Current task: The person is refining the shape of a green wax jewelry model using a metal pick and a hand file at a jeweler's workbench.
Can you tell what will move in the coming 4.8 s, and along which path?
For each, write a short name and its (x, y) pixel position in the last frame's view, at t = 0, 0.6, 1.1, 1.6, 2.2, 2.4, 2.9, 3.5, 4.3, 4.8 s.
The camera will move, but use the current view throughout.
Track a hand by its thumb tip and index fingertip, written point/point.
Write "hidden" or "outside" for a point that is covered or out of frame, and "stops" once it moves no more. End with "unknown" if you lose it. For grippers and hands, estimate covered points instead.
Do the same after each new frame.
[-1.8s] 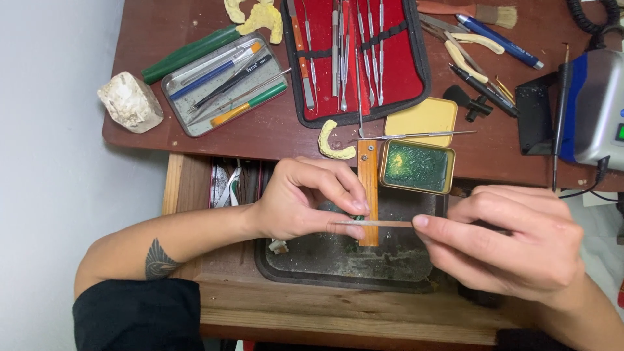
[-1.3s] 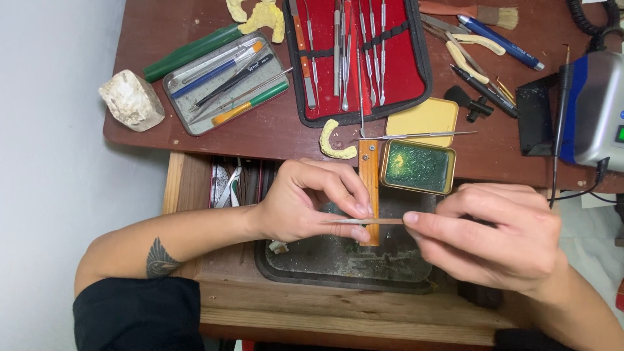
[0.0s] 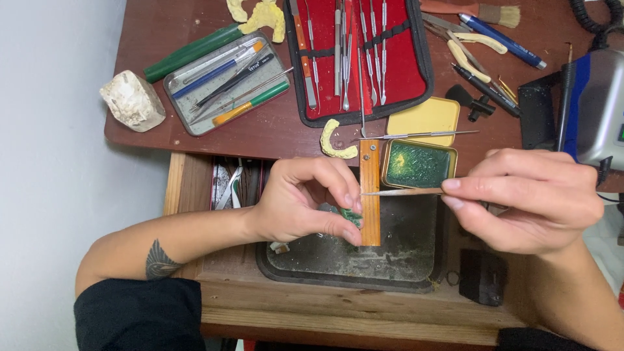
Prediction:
small green wax model: (351, 216) (361, 219) (363, 218) (364, 214) (366, 223) (367, 224) (366, 220) (366, 215) (367, 222) (369, 219)
slim metal hand file: (416, 191) (418, 215) (411, 216) (396, 221) (391, 215) (398, 216) (400, 220) (389, 218) (399, 220) (402, 222)
left hand: (355, 245)/(345, 207) (352, 238)/(357, 209) (355, 233)/(358, 204) (359, 234)/(358, 210) (356, 236)/(354, 212) (357, 238)/(357, 212) (357, 239)/(356, 213) (361, 235)/(357, 208) (363, 240)/(357, 214) (368, 237)/(361, 215)
right hand: (446, 186)/(452, 183) (446, 213)/(453, 209) (445, 225)/(451, 215) (428, 225)/(433, 219) (415, 209)/(421, 209) (422, 214)/(428, 210) (427, 218)/(432, 213) (416, 220)/(421, 215) (426, 219)/(431, 213) (428, 221)/(432, 218)

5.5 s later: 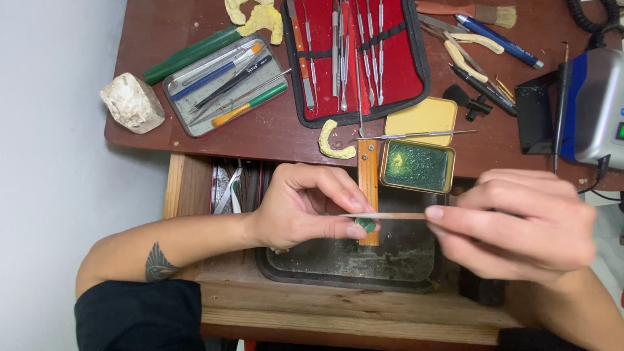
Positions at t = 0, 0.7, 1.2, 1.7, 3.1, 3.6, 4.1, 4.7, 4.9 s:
slim metal hand file: (400, 215) (395, 215) (434, 217) (404, 217) (408, 222) (386, 215) (413, 207) (404, 217) (402, 218)
left hand: (358, 238)/(355, 213) (357, 237)/(365, 206) (355, 246)/(357, 214) (359, 242)/(360, 210) (355, 248)/(359, 217) (358, 244)/(357, 210) (359, 237)/(352, 206) (359, 238)/(350, 210) (360, 241)/(351, 213)
right hand: (427, 217)/(433, 210) (421, 214)/(428, 210) (461, 215)/(465, 207) (433, 218)/(438, 214) (435, 220)/(441, 216) (415, 222)/(419, 213) (442, 210)/(451, 204) (431, 219)/(434, 210) (430, 219)/(432, 211)

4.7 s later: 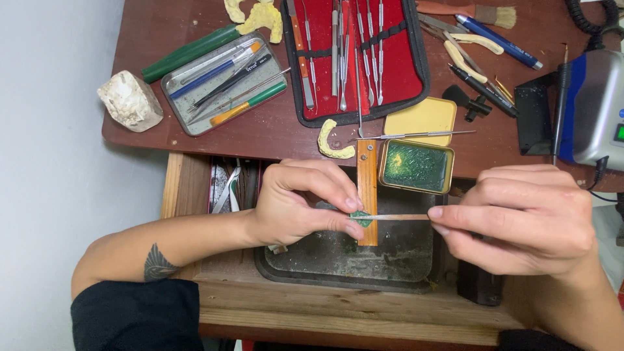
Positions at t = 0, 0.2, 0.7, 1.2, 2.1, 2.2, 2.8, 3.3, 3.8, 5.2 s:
small green wax model: (361, 218) (362, 224) (363, 224) (366, 233) (367, 222) (366, 220) (366, 218) (365, 212) (364, 219) (360, 213)
slim metal hand file: (404, 217) (402, 219) (390, 222) (396, 228) (417, 212) (416, 213) (404, 209) (406, 207) (398, 210) (392, 205)
left hand: (358, 239)/(350, 211) (359, 242)/(350, 213) (362, 243)/(353, 204) (361, 239)/(356, 212) (359, 238)/(355, 212) (358, 233)/(357, 208) (357, 236)/(365, 203) (359, 232)/(362, 199) (360, 239)/(360, 208) (357, 234)/(355, 197)
right hand: (431, 220)/(434, 211) (429, 220)/(431, 212) (418, 225)/(418, 216) (424, 225)/(429, 219) (447, 212)/(453, 202) (447, 212)/(450, 205) (430, 209)/(437, 205) (433, 208)/(437, 202) (423, 216)/(428, 206) (419, 212)/(424, 206)

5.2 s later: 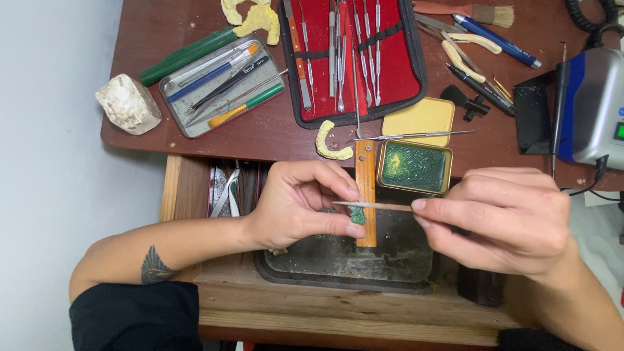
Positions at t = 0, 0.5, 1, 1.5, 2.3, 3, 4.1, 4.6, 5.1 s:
small green wax model: (357, 214) (359, 217) (358, 214) (357, 214) (359, 219) (361, 221) (363, 226) stops
slim metal hand file: (388, 207) (384, 209) (412, 204) (420, 209) (428, 212) (435, 212) (411, 221) (434, 217) (418, 221)
left hand: (354, 236)/(351, 199) (356, 239)/(356, 203) (355, 238)/(353, 199) (353, 237)/(353, 202) (353, 240)/(361, 209) (353, 242)/(359, 212) (357, 245)/(365, 217) stops
right hand: (416, 213)/(420, 207) (412, 220)/(416, 208) (439, 205)/(447, 199) (445, 207)/(451, 200) (456, 211)/(461, 203) (466, 214)/(468, 203) (441, 223)/(446, 217) (465, 215)/(463, 206) (452, 220)/(451, 206)

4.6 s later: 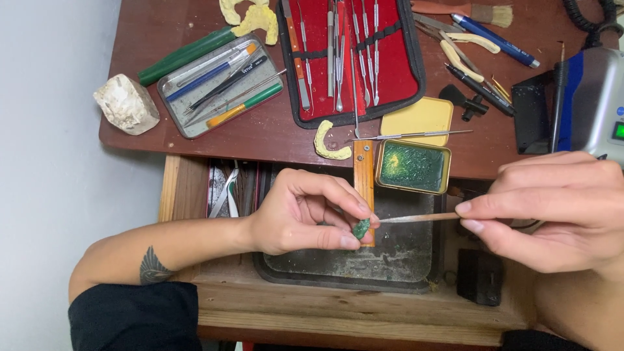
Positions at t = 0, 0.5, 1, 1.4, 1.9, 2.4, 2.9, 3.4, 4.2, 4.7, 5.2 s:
slim metal hand file: (432, 217) (416, 221) (392, 227) (439, 224) (406, 226) (399, 227) (436, 225) (420, 225) (395, 226) (433, 221) (422, 218)
right hand: (463, 215)/(461, 206) (450, 220)/(448, 206) (421, 227)/(416, 216) (473, 223)/(469, 209) (437, 224)/(438, 217) (431, 227)/(431, 219) (472, 225)/(469, 212) (454, 221)/(451, 207) (424, 226)/(421, 215) (465, 220)/(460, 209) (451, 219)/(448, 207)

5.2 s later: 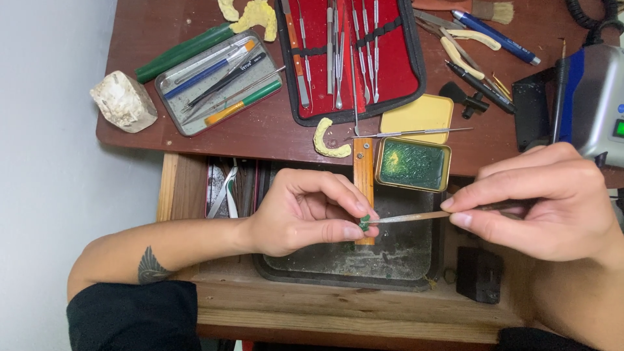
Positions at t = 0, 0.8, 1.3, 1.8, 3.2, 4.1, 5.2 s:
small green wax model: (365, 222) (369, 224) (367, 221) (367, 223) (344, 202) (346, 207) (351, 213)
slim metal hand file: (422, 216) (409, 225) (426, 211) (420, 217) (400, 214) (390, 216) (404, 219)
left hand: (356, 238)/(358, 217) (363, 246)/(366, 219) (360, 234)/(362, 214) (360, 236)/(360, 218) (347, 228)/(331, 205) (351, 233)/(337, 215) (360, 233)/(343, 214)
right hand: (451, 218)/(448, 206) (442, 228)/(437, 215) (457, 213)/(452, 200) (450, 218)/(447, 206) (427, 215)/(431, 207) (416, 215)/(420, 214) (435, 219)/(435, 211)

